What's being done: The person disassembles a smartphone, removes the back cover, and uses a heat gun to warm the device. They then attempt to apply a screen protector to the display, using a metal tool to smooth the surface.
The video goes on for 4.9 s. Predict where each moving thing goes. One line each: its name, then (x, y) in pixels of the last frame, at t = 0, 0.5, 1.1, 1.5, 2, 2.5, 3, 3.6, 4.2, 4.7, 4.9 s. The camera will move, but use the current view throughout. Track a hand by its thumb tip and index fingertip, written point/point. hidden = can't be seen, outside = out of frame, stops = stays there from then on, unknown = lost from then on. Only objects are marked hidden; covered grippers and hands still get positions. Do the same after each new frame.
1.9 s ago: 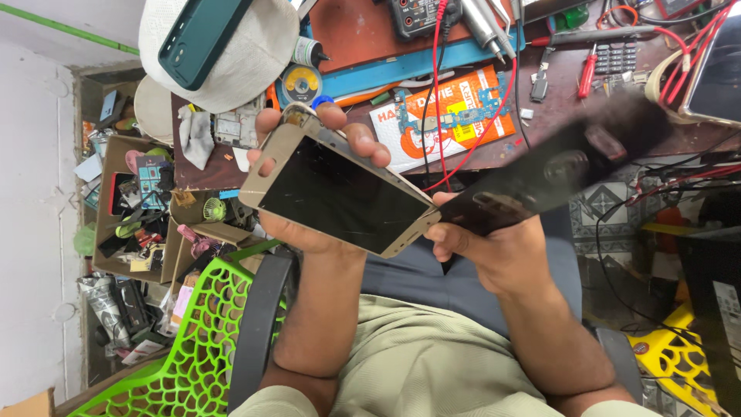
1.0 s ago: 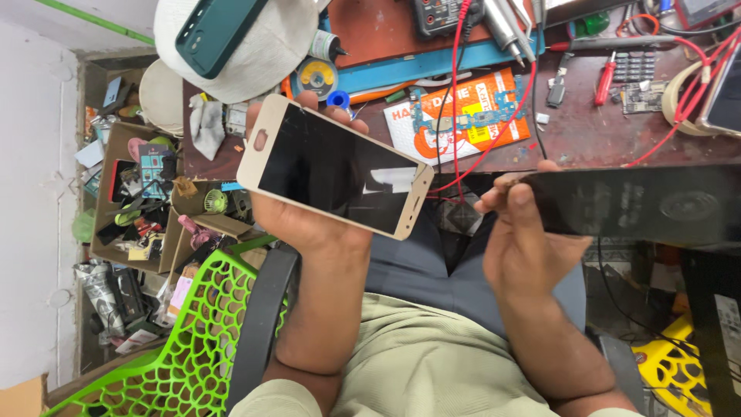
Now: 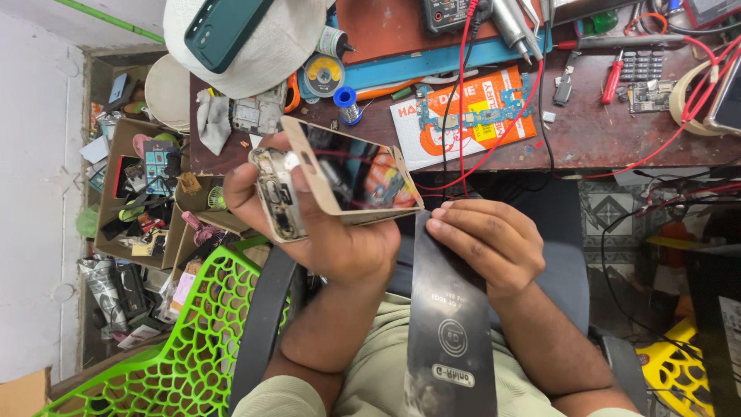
gold phone body frame: (313, 199) (339, 194) (339, 217) (334, 226) (352, 228) (378, 221) (381, 236) (363, 229) (331, 208) (333, 200) (327, 196)
phone display panel: (353, 168) (379, 163) (379, 187) (380, 190) (394, 187) (481, 145) (533, 138) (644, 45) (561, 92) (434, 89) (393, 61)
thin black pry sheet: (449, 313) (471, 308) (462, 310) (453, 298) (505, 273) (539, 242) (558, 226) (678, 120) (598, 151) (513, 87) (455, 41)
left hand: (296, 175)/(256, 167) (356, 166)/(294, 177) (373, 213)/(287, 207) (363, 215)/(285, 210) (385, 206)/(305, 202) (390, 214)/(329, 213) (394, 222)/(343, 235) (341, 244)/(245, 237) (304, 193)/(288, 131) (314, 185)/(313, 136) (306, 183)/(301, 135)
right hand: (442, 238)/(435, 216) (446, 230)/(445, 206) (434, 234)/(436, 206) (429, 217)/(440, 201) (444, 199)/(452, 179) (455, 194)/(458, 187) (489, 171)/(514, 164) (558, 133)/(558, 129) (551, 136)/(562, 125) (454, 156)/(459, 156) (421, 106)/(426, 102)

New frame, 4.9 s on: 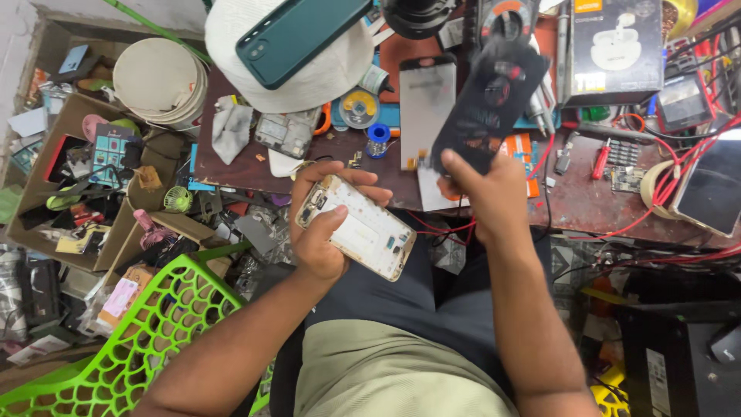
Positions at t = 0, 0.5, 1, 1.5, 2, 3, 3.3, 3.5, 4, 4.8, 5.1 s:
gold phone body frame: (357, 228) (353, 216) (377, 210) (447, 255) (430, 261) (449, 248) (453, 247) (450, 247) (448, 255) (468, 256) (460, 254)
phone display panel: (426, 110) (435, 83) stops
thin black pry sheet: (489, 107) (617, 63) (593, 90) stops
left hand: (338, 213)/(339, 164) (324, 201)/(322, 159) (366, 207)/(331, 179) (443, 260)/(424, 225) (407, 217)/(399, 217) (426, 62)/(427, 68) (449, 95)/(454, 85) (470, 222)/(464, 187) (459, 218)/(457, 206) (451, 221)/(454, 205) (436, 213)/(440, 201)
right hand: (447, 156)/(450, 152) (575, 74)/(589, 72) (449, 228)/(441, 192) (444, 243)/(443, 217) (423, 254)/(425, 221) (446, 236)/(447, 212) (450, 237)/(452, 210) (447, 237)/(450, 208) (442, 248)/(450, 219) (462, 251)/(473, 220) (451, 248)/(462, 216)

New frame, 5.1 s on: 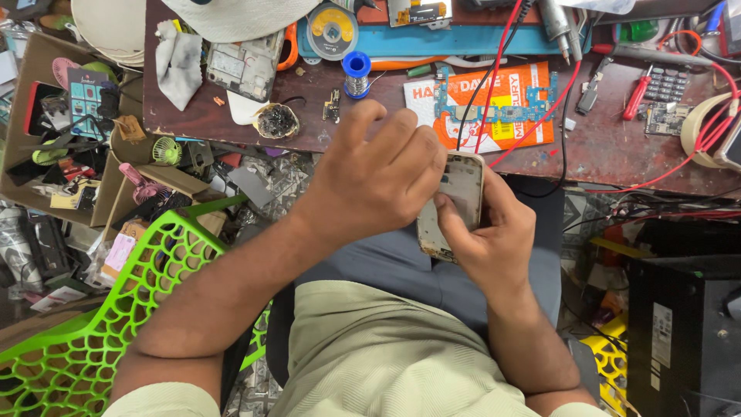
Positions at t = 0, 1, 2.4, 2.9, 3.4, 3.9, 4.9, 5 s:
left hand: (421, 158)/(426, 143) (427, 158)/(426, 151) outside (467, 161)/(460, 151) (470, 171)/(464, 159) (453, 134)/(444, 124) (451, 164)/(446, 153) (451, 167)/(442, 157)
right hand: (441, 199)/(456, 162) (436, 200)/(456, 160) (455, 187)/(466, 153) (453, 195)/(469, 155) (450, 195)/(476, 151) (445, 198)/(456, 158) (451, 198)/(473, 162) (450, 199)/(469, 163)

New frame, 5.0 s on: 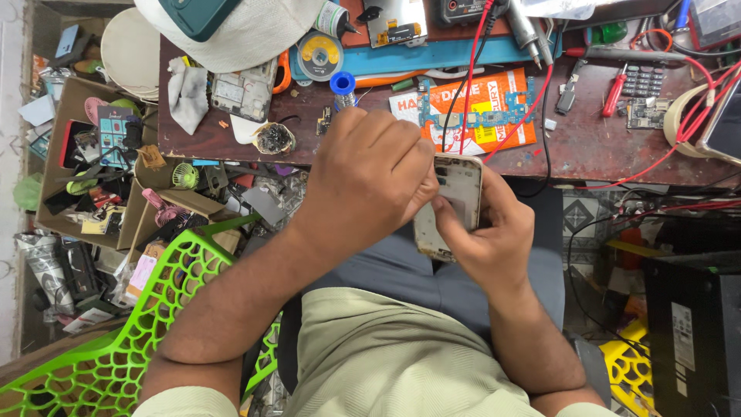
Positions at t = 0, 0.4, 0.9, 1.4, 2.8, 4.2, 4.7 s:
gold phone body frame: (449, 208) (444, 204) (445, 203) (441, 205) (431, 241) (450, 207) (466, 186)
left hand: (431, 169)/(420, 160) (391, 0)/(380, 5) outside (421, 52)/(416, 46) (427, 184)/(419, 172) unknown
right hand: (438, 201)/(454, 166) (438, 194)/(449, 156) (440, 194)/(449, 156) (437, 196)/(447, 154) (423, 214)/(428, 190) (445, 194)/(451, 154) (478, 176)/(477, 141)

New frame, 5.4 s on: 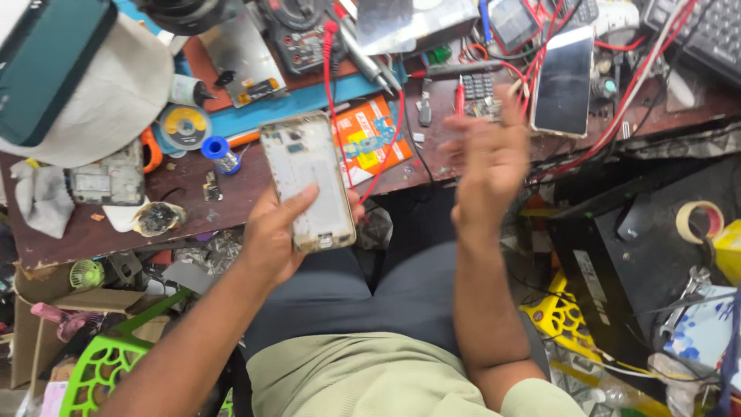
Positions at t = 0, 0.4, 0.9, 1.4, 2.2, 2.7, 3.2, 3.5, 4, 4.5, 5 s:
gold phone body frame: (308, 183) (287, 158) (301, 161) (303, 163) stops
silver pen-shaped electric tool: (359, 58) (342, 53) (358, 50) (457, 77) (375, 138) (374, 142) (364, 144) (364, 145) (362, 136) (373, 132) (360, 156)
left hand: (309, 187)/(333, 169) (235, 156)/(310, 139) (242, 161)/(321, 139) (248, 164)/(321, 143) (255, 170)/(318, 145) (262, 168)/(320, 149) (263, 168)/(318, 146) (282, 174)/(316, 141) (282, 171)/(312, 144) (302, 170)/(310, 145) (304, 162)/(309, 145)
right hand: (470, 127)/(480, 100) (356, 82)/(364, 45) (405, 70)/(401, 48) (480, 95)/(489, 62) (423, 154)/(447, 120) (423, 155)/(445, 125) (416, 160)/(440, 126) (405, 161)/(435, 128) (392, 143)/(417, 114) (385, 137)/(405, 111) (377, 157)/(398, 128)

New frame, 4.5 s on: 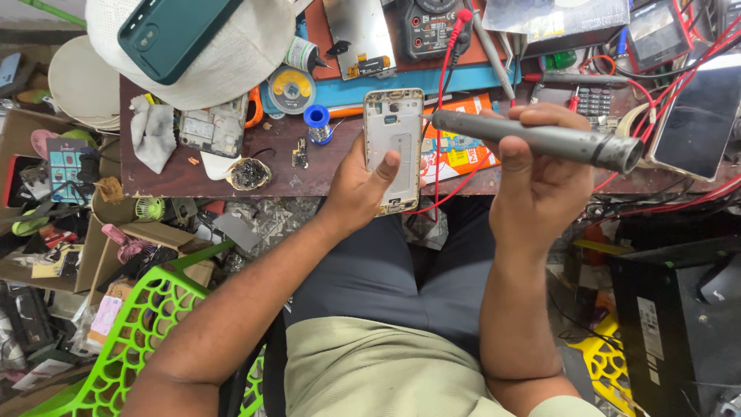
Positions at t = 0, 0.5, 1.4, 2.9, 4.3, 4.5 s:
gold phone body frame: (393, 151) (395, 151) (409, 153) stops
silver pen-shaped electric tool: (535, 138) (524, 163) (566, 171) (507, 159) (509, 168) (550, 177)
left hand: (394, 156)/(400, 131) (394, 148)/(399, 130) (416, 170)/(408, 141) (421, 169)/(420, 158) stops
right hand: (508, 141)/(530, 117) (497, 161)/(522, 134) (558, 168)/(566, 150) (468, 164)/(498, 136) (478, 163)/(500, 149) (513, 172)/(536, 156)

